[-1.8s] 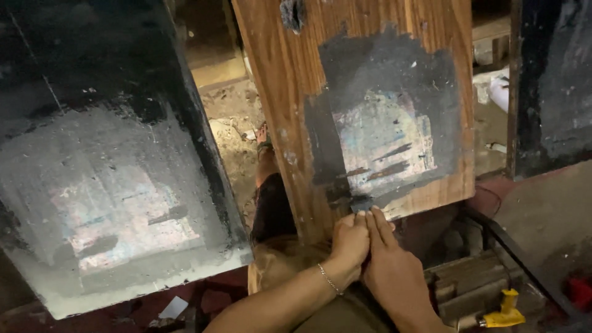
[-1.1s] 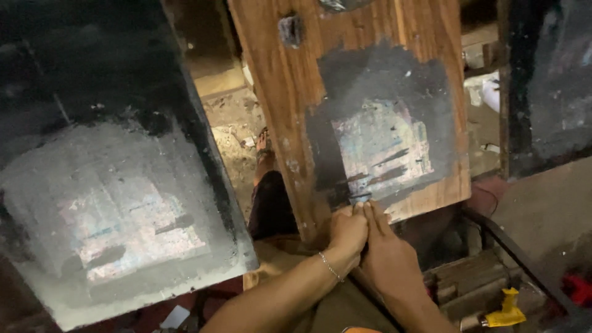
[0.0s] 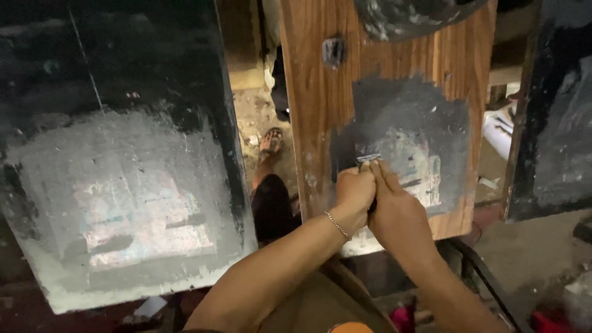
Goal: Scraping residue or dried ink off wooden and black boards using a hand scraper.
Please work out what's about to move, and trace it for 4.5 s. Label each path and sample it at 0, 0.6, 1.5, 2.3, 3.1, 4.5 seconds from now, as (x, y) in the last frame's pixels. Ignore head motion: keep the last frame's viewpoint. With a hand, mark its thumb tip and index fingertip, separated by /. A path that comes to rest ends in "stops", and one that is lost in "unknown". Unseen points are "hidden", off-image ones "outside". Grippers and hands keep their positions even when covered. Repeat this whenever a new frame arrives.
pink-handled scraper: (370, 163) (364, 84) (405, 271) (400, 213) (406, 159) (408, 112)
left hand: (370, 166)/(379, 179) (358, 77)/(358, 82) (394, 271)/(384, 290) (385, 209)/(394, 217) (373, 80)/(396, 88) (401, 113)/(406, 124)
right hand: (382, 207)/(372, 164) (376, 113)/(374, 88) (395, 298)/(399, 263) (396, 252)/(395, 206) (408, 186)/(413, 143) (419, 144)/(417, 132)

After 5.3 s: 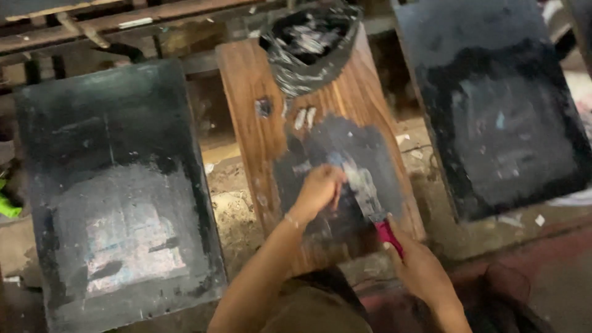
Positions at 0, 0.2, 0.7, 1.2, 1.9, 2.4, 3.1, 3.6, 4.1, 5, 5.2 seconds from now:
pink-handled scraper: (385, 232) (385, 261) (376, 212) (344, 131) (379, 192) (399, 238) (362, 138) (344, 135) (411, 240) (356, 113) (352, 116)
left hand: (341, 174)/(345, 185) (381, 261)/(380, 281) (368, 212)/(382, 222) (345, 139)/(355, 145) (328, 126)/(340, 118) (392, 234)/(411, 245) (360, 140)/(368, 147) (311, 99)/(328, 97) (421, 246)/(423, 263) (367, 108)/(367, 119) (352, 103)/(352, 113)
right hand: (388, 245)/(389, 216) (393, 278)/(390, 249) (386, 238)/(372, 204) (345, 140)/(346, 144) (379, 202)/(383, 171) (405, 259)/(399, 231) (372, 159)/(373, 149) (349, 145)/(346, 118) (420, 265)/(416, 234) (379, 128)/(362, 106) (366, 130)/(353, 98)

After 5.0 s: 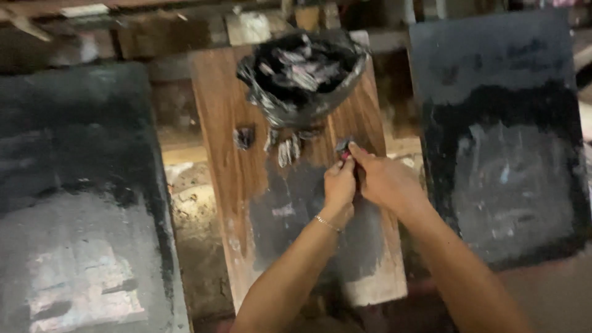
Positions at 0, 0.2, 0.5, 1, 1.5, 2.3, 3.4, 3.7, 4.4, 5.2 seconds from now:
pink-handled scraper: (346, 154) (341, 164) (373, 231) (398, 290) (393, 282) (362, 209) (366, 186) (362, 201) (332, 152) (361, 99)
bunch of gray ink scrapings: (279, 144) (279, 144) (279, 144) (279, 144) (279, 144) (279, 144) (279, 144) (279, 144) (289, 140) (322, 64)
left hand: (359, 153)/(358, 159) (342, 151)/(341, 155) (321, 157)/(338, 158) (402, 295)/(406, 303) (393, 278)/(406, 283) (360, 206)/(368, 221) (363, 182)/(368, 190) (348, 174)/(352, 170) (286, 132)/(264, 123) (340, 53)/(327, 49)
right hand: (369, 179)/(353, 147) (354, 186)/(344, 144) (375, 251)/(386, 205) (407, 322)/(408, 286) (407, 304)/(400, 267) (376, 235)/(366, 201) (380, 212)/(371, 186) (372, 220)/(371, 181) (337, 162)/(329, 140) (369, 126)/(365, 77)

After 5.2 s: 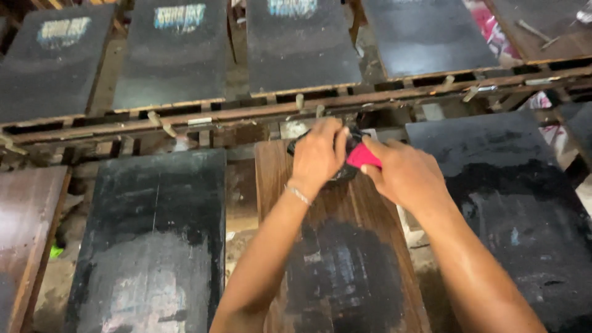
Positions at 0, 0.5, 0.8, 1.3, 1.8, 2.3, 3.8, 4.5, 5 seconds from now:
pink-handled scraper: (361, 155) (363, 147) (377, 178) outside outside outside outside outside outside
left hand: (347, 132)/(340, 132) (332, 133)/(341, 124) (331, 146)/(337, 138) (292, 323)/(295, 309) outside outside outside outside outside
right hand: (367, 170)/(362, 144) (372, 163)/(371, 142) (379, 191)/(384, 164) outside outside outside outside outside outside

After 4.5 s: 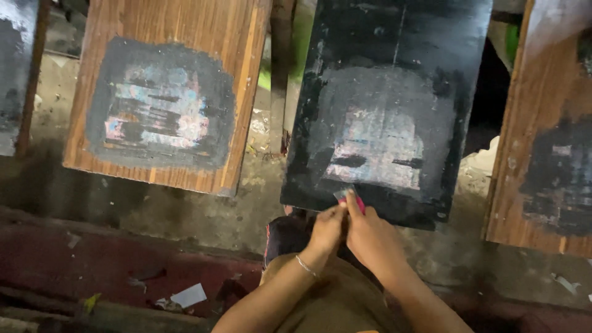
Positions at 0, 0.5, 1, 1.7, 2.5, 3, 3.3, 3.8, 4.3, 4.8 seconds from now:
pink-handled scraper: (351, 201) (333, 202) (300, 193) (331, 72) (319, 196) (342, 100) (349, 45) (343, 174) (333, 205) (344, 155)
left hand: (345, 204)/(352, 215) (329, 205)/(332, 216) (296, 195)/(286, 210) (330, 76)/(332, 97) (311, 193)/(312, 209) (336, 100)/(341, 117) (353, 49)/(351, 67) (337, 83)/(332, 99) (327, 208)/(336, 218) (338, 166)/(345, 179)
right hand: (354, 225)/(349, 191) (326, 222)/(333, 189) (289, 210)/(305, 187) (311, 74)/(328, 76) (303, 217)/(320, 185) (327, 108)/(334, 98) (340, 54)/(350, 33) (335, 187)/(351, 165) (324, 230)/(337, 199) (332, 165)/(343, 142)

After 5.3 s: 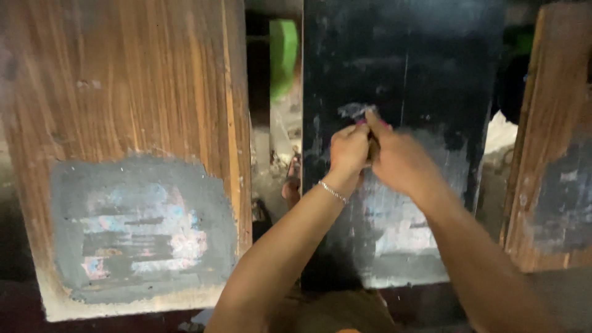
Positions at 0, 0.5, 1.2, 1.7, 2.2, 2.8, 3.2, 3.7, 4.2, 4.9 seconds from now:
pink-handled scraper: (367, 122) (403, 252) (381, 274) (387, 228) (381, 128) (413, 285) (401, 288) (404, 233) (398, 126) (424, 286)
rolled strip of dried ink: hidden hidden hidden hidden (377, 117) (360, 139) stops
rolled strip of dried ink: hidden hidden hidden hidden hidden hidden hidden hidden (394, 115) (394, 128)
left hand: (367, 129)/(371, 133) (381, 174)/(386, 178) (377, 276)/(383, 292) (383, 234)/(392, 246) (374, 135)/(379, 141) (380, 196)/(387, 233) (394, 286)/(403, 299) (400, 239)/(410, 250) (399, 126)/(403, 134) (420, 291)/(393, 309)
right hand: (376, 152)/(368, 120) (404, 270)/(412, 233) (382, 306)/(384, 264) (391, 264)/(388, 219) (386, 159)/(384, 133) (414, 305)/(423, 273) (404, 319)/(401, 280) (414, 272)/(407, 231) (411, 153)/(404, 126) (423, 313)/(430, 274)

